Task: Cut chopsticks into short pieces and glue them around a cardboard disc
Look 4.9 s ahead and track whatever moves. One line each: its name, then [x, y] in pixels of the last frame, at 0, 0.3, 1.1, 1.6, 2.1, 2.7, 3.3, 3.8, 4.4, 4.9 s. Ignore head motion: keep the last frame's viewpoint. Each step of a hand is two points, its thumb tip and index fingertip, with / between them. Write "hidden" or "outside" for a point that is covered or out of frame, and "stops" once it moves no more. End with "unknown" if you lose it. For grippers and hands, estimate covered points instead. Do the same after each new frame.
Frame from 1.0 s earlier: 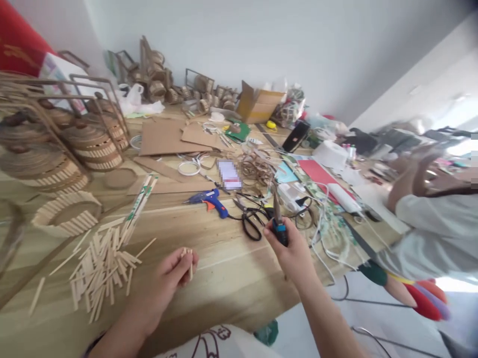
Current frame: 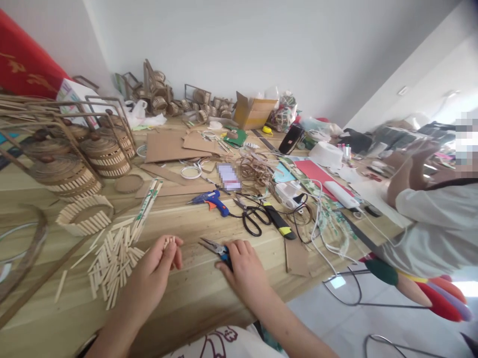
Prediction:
blue-handled pliers: [223, 254] [221, 253] [232, 246] stops
small bunch of cut chopstick pieces: [170, 242] [139, 242] hidden hidden hidden hidden hidden hidden hidden hidden
empty clear and green chopstick wrappers: [334, 229] [334, 229] [334, 229] [334, 229] [334, 229] [337, 221] [189, 252] [216, 283] [191, 286] [177, 281]
left hand: [175, 241]/[180, 248] [138, 245]/[142, 251] [146, 238]/[139, 239] [145, 243]/[142, 245] unknown
right hand: [219, 264]/[222, 250] [216, 260]/[220, 248] [292, 235]/[292, 240] [287, 231]/[285, 237] [320, 209]/[338, 211] [334, 213]/[339, 212] [229, 271]/[218, 265] [220, 290]/[220, 295] [201, 320]/[210, 330] [262, 193]/[261, 197]

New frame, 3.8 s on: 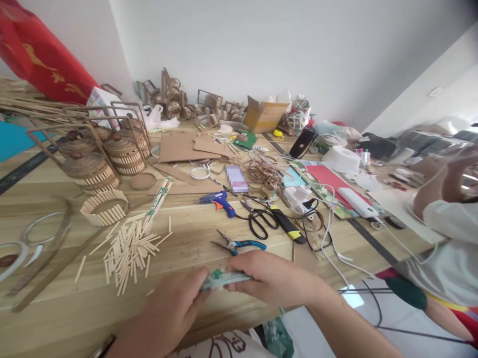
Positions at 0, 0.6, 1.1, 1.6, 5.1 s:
pile of short chopstick pieces: [130, 250] [130, 250] [130, 250] [130, 250] [135, 239]
empty clear and green chopstick wrappers: [220, 279] [196, 279] [183, 272] [195, 276] hidden
left hand: [211, 280]/[212, 281] [186, 230]/[193, 244] [189, 225]/[194, 240] [208, 233]/[207, 240] [153, 255]/[150, 230]
right hand: [224, 287]/[223, 292] [204, 313]/[212, 324] [271, 196]/[269, 200] [208, 273]/[202, 275] unknown

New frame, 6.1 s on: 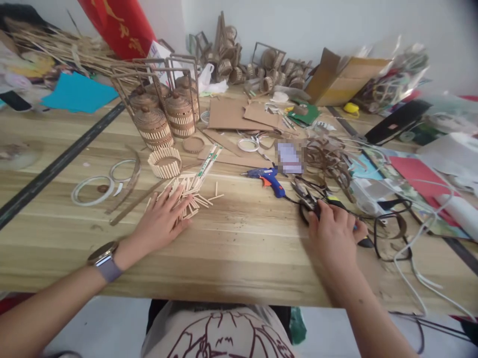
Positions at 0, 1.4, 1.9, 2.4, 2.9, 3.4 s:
blue-handled pliers: [315, 208] [352, 216] stops
blue hot glue gun: [268, 176] [300, 181] [298, 192] [291, 196] [272, 211] [259, 198]
cardboard disc ringed with sticks: [165, 162] [225, 185] [235, 189] [235, 188] [235, 188] [242, 188]
pile of short chopstick pieces: [181, 197] [174, 193] [174, 193] [174, 193] [185, 200] [195, 210]
left hand: [191, 218]/[192, 196] [220, 202]/[218, 204] [223, 193]/[225, 179] [209, 192]/[210, 198] [193, 219]/[187, 191] [202, 238]/[208, 213]
right hand: [313, 212]/[318, 201] [291, 193]/[288, 196] [290, 202]/[285, 202] [278, 205]/[279, 204] [264, 224]/[254, 217] [252, 214]/[242, 204]

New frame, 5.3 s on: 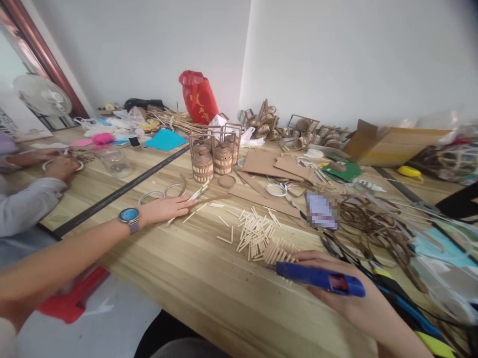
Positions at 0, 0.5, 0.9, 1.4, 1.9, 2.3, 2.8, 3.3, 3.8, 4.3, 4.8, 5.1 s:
blue-handled pliers: [381, 283] [381, 283] [381, 283] [381, 283] [381, 283] [381, 283] [381, 283] [377, 296] outside outside stops
blue hot glue gun: [321, 278] [324, 301] [320, 307] [264, 302] [366, 265] [284, 298] [274, 289] [278, 290] [278, 290] [278, 290] [280, 284] [291, 292]
cardboard disc ringed with sticks: [281, 255] [282, 272] [285, 276] [264, 252] [259, 249] [240, 237] stops
pile of short chopstick pieces: [255, 233] [255, 233] [267, 228] [268, 222] stops
chopsticks in a green-printed wrapper: [196, 195] [187, 206] stops
left hand: [180, 207]/[185, 215] [222, 253]/[225, 222] [275, 257]/[275, 224] [259, 205]/[262, 201] [252, 261]/[248, 258] [232, 246]/[230, 247] [234, 245]/[232, 244] [233, 246]/[234, 243] [233, 247]/[235, 243] [235, 248]/[242, 235] [233, 247]/[239, 242] [234, 248]/[234, 245]
right hand: [303, 280]/[291, 271] [305, 304]/[291, 291] [308, 316]/[291, 300] [278, 305]/[250, 282] [329, 258]/[334, 254] [273, 297]/[275, 292] [285, 321]/[278, 269] [371, 308]/[386, 325] outside [314, 312]/[314, 295] [298, 296]/[274, 270] [292, 285]/[279, 273]

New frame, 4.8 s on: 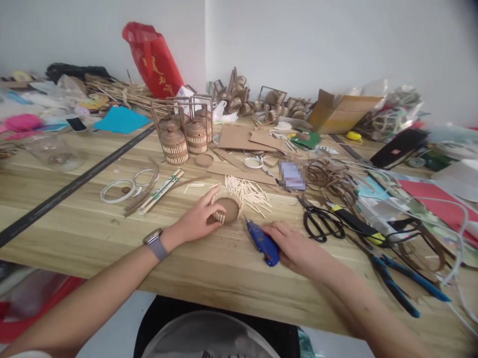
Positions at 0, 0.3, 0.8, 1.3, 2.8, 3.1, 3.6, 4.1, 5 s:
blue hot glue gun: [264, 243] [273, 246] [269, 225] [265, 225] [259, 224] [258, 224] [258, 224] [258, 225] [263, 235]
left hand: [218, 221]/[223, 215] [219, 222]/[219, 219] [220, 221]/[224, 213] [223, 222]/[227, 203] [225, 223]/[229, 189] stops
right hand: [279, 247]/[258, 232] [274, 240]/[263, 233] [260, 235]/[260, 236] [254, 232]/[252, 230] [249, 229]/[254, 233] [249, 230]/[253, 233] [249, 230]/[252, 233] [249, 229]/[251, 232] [254, 242]/[257, 242]

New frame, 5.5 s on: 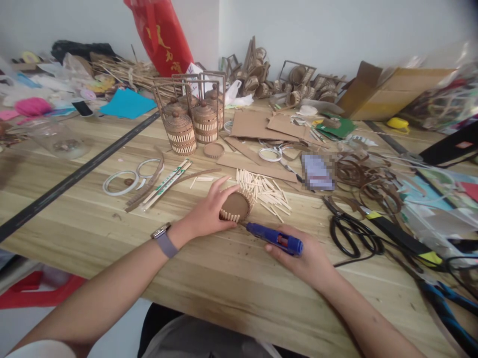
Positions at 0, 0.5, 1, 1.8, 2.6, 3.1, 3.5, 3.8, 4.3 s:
blue hot glue gun: [276, 239] [274, 237] [274, 237] [277, 233] [272, 262] stops
single short chopstick piece: hidden hidden hidden hidden hidden [276, 202] [257, 216] [243, 217] [241, 218]
right hand: [266, 244]/[270, 244] [264, 241]/[269, 244] [264, 240]/[270, 245] [266, 235]/[272, 240] [275, 232]/[274, 234] [287, 214]/[279, 207] [262, 219]/[258, 221] [248, 219]/[242, 221] [248, 218]/[240, 220]

